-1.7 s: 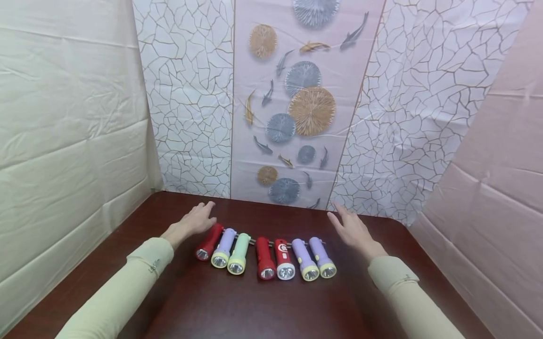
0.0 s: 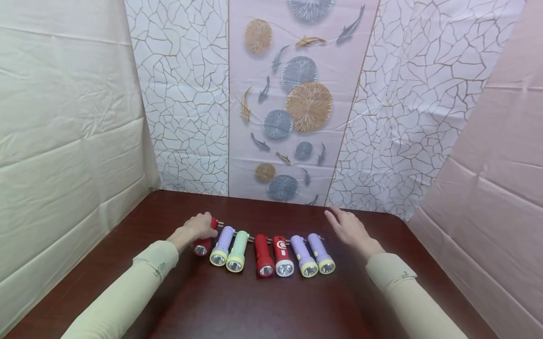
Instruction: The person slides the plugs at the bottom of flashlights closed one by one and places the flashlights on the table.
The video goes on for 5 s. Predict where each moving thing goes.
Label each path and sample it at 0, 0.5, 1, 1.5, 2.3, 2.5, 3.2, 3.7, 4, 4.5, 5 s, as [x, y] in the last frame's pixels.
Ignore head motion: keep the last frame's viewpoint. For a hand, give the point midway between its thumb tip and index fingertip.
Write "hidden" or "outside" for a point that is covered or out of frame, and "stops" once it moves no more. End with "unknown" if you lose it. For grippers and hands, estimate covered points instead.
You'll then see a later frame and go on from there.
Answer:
plain red flashlight: [207, 238] [212, 230] [222, 227] [229, 225] [241, 224] [243, 225] [251, 226] [257, 227] [260, 227] [263, 228] [265, 228]
left hand: [218, 228] [222, 222] [232, 221] [239, 219] [251, 219] [253, 219] [261, 219] [268, 221] [271, 221] [274, 222] [276, 222]
right hand: [332, 208] [332, 208] [330, 207] [327, 204] [321, 202] [319, 202] [308, 205] [301, 205] [299, 205] [293, 208] [288, 210]

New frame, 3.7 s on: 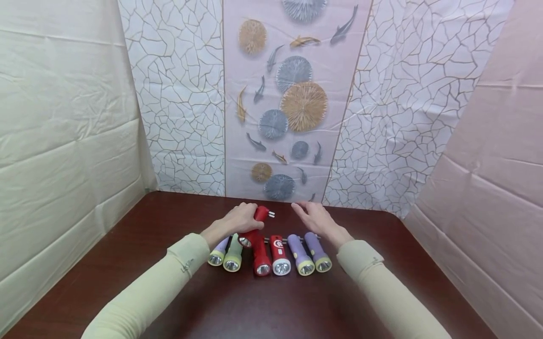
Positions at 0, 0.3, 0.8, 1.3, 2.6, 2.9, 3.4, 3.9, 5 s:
plain red flashlight: [254, 226] [257, 227] [260, 227] [261, 227] [264, 230] [265, 228] [266, 228] [268, 228] [259, 211]
left hand: [264, 220] [267, 220] [270, 221] [272, 222] [276, 224] [278, 223] [278, 222] [281, 222] [269, 200]
right hand: [297, 204] [295, 204] [289, 207] [284, 209] [284, 214] stops

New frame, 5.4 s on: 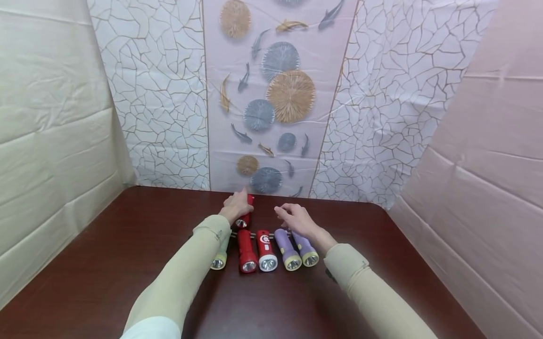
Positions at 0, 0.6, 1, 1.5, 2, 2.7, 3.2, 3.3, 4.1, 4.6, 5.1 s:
purple flashlight with yellow rim: [201, 243] [201, 243] [201, 243] [201, 243] [205, 244] [222, 226] [240, 225] [242, 225] [247, 228] stops
left hand: [254, 200] [252, 205] [245, 203] [222, 217] [218, 229] [237, 211] [255, 212] [257, 212] [263, 217] stops

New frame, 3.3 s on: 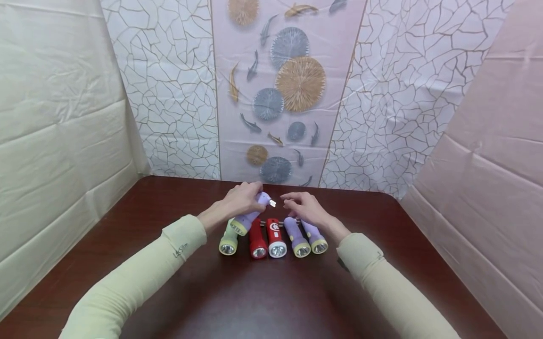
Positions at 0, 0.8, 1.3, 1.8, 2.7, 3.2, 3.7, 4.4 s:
purple flashlight with yellow rim: [251, 214] [257, 216] [257, 216] [260, 218] [260, 196] [269, 193] [266, 202] [266, 205]
left hand: [266, 202] [273, 207] [273, 207] [276, 209] [274, 187] [280, 184] [277, 191] [274, 196]
right hand: [288, 200] [286, 205] [288, 205] [287, 204] [295, 202] [300, 204] [301, 206] [300, 209]

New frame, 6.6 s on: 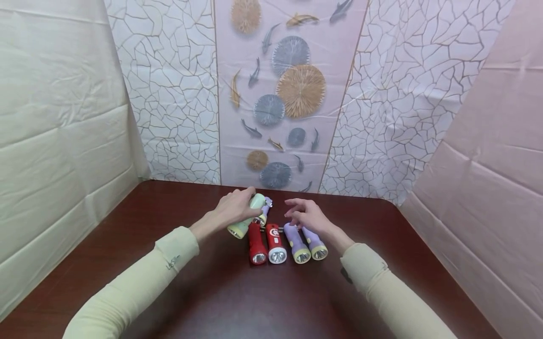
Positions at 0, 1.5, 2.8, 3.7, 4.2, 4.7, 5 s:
mint green flashlight: [247, 216] [259, 221] hidden [261, 223] [262, 223] [264, 222] [266, 225]
left hand: [262, 205] [277, 210] unknown

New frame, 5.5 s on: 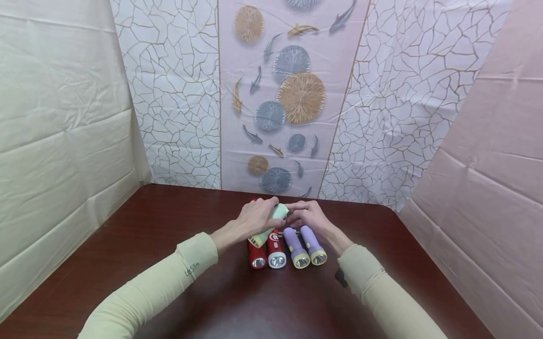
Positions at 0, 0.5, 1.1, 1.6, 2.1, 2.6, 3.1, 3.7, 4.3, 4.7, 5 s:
mint green flashlight: [269, 225] [272, 212] [281, 208] [280, 211] [279, 213] [279, 216] [279, 217] [275, 218] stops
left hand: [285, 215] [287, 202] [294, 198] [291, 202] [289, 205] [288, 209] [288, 210] [284, 206] [280, 203] [274, 216] [266, 233]
right hand: [292, 210] [298, 206] [306, 213] [307, 217] [304, 220] [304, 222] [304, 224] [305, 224] [302, 226] stops

